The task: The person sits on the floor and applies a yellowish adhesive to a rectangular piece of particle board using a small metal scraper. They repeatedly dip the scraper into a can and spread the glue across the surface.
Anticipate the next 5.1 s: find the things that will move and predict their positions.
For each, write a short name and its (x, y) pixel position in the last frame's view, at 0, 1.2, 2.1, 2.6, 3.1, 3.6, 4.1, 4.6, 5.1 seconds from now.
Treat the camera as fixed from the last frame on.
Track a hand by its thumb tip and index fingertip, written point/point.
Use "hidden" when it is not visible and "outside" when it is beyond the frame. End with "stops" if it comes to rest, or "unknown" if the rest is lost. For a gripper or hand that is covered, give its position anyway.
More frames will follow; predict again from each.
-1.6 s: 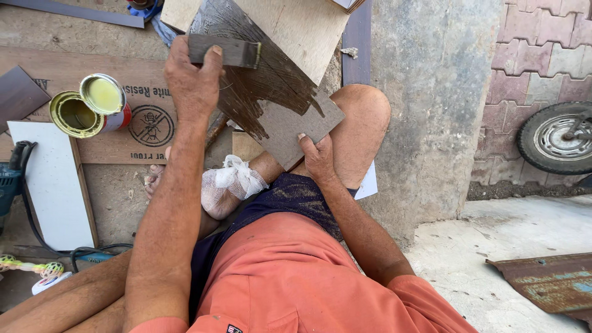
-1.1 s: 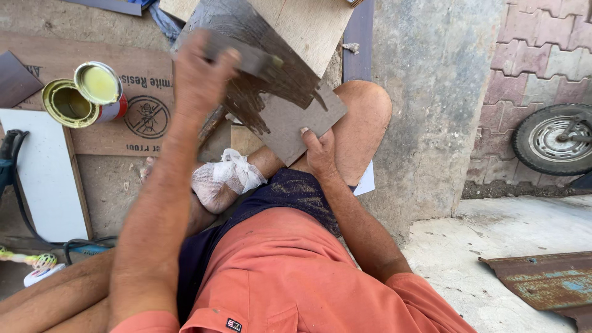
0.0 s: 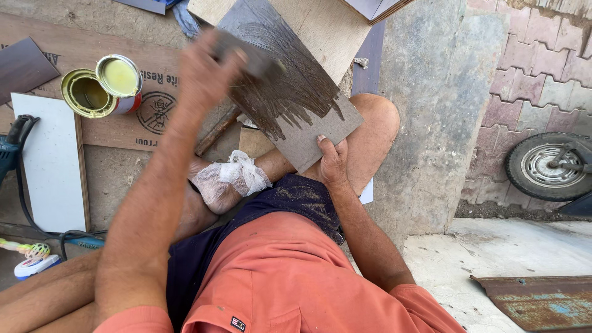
rectangular particle board piece: (279, 83) (275, 83) (297, 67) (298, 46) (301, 48) (298, 51) (286, 64) (281, 61) (283, 66)
small flat scraper: (248, 56) (256, 29) (116, 12) (77, 82) (84, 79) (83, 97) (231, 82) (273, 142) (248, 89)
left hand: (239, 57)/(235, 52) (256, 45)/(254, 38) (74, 2)/(76, 5) (57, 77)/(68, 86) (67, 78)/(71, 87) (52, 87)/(38, 79) (203, 78)/(204, 75) (255, 161)/(263, 154) (238, 78)/(234, 75)
right hand: (322, 139)/(322, 122) (320, 142)/(321, 125) (344, 139)/(367, 113) (336, 115)/(340, 94) (336, 115)/(342, 91) (339, 117)/(339, 96) (333, 118)/(329, 101) (327, 116)/(318, 105) (327, 119)/(322, 106)

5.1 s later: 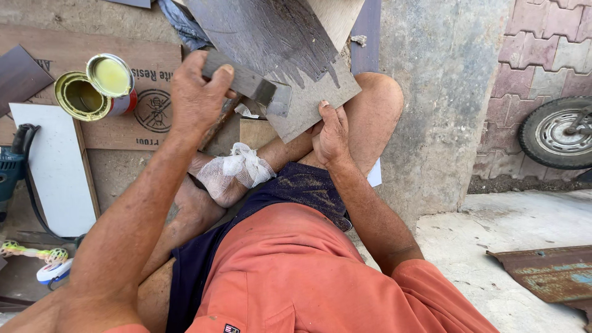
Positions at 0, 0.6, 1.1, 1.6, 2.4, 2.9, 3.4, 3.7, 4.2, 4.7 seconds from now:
small flat scraper: (240, 79) (234, 65) (250, 73) (222, 52) (260, 85) (259, 88) (229, 65) (233, 55) (234, 53) (257, 96)
left hand: (227, 68)/(223, 65) (219, 52)/(214, 50) (236, 59)/(229, 55) (206, 44)/(203, 45) (261, 98)/(254, 93) (258, 97)/(246, 100) (227, 62)/(217, 61) (223, 43)/(217, 44) (230, 46)/(223, 48) (247, 87)/(242, 83)
right hand: (325, 104)/(319, 91) (327, 106)/(323, 91) (327, 107)/(324, 90) (327, 108)/(324, 93) (323, 112)/(316, 99) (320, 111)/(312, 102) (321, 112)/(315, 99) (323, 112)/(316, 100) (319, 114)/(313, 100) (318, 113)/(312, 103)

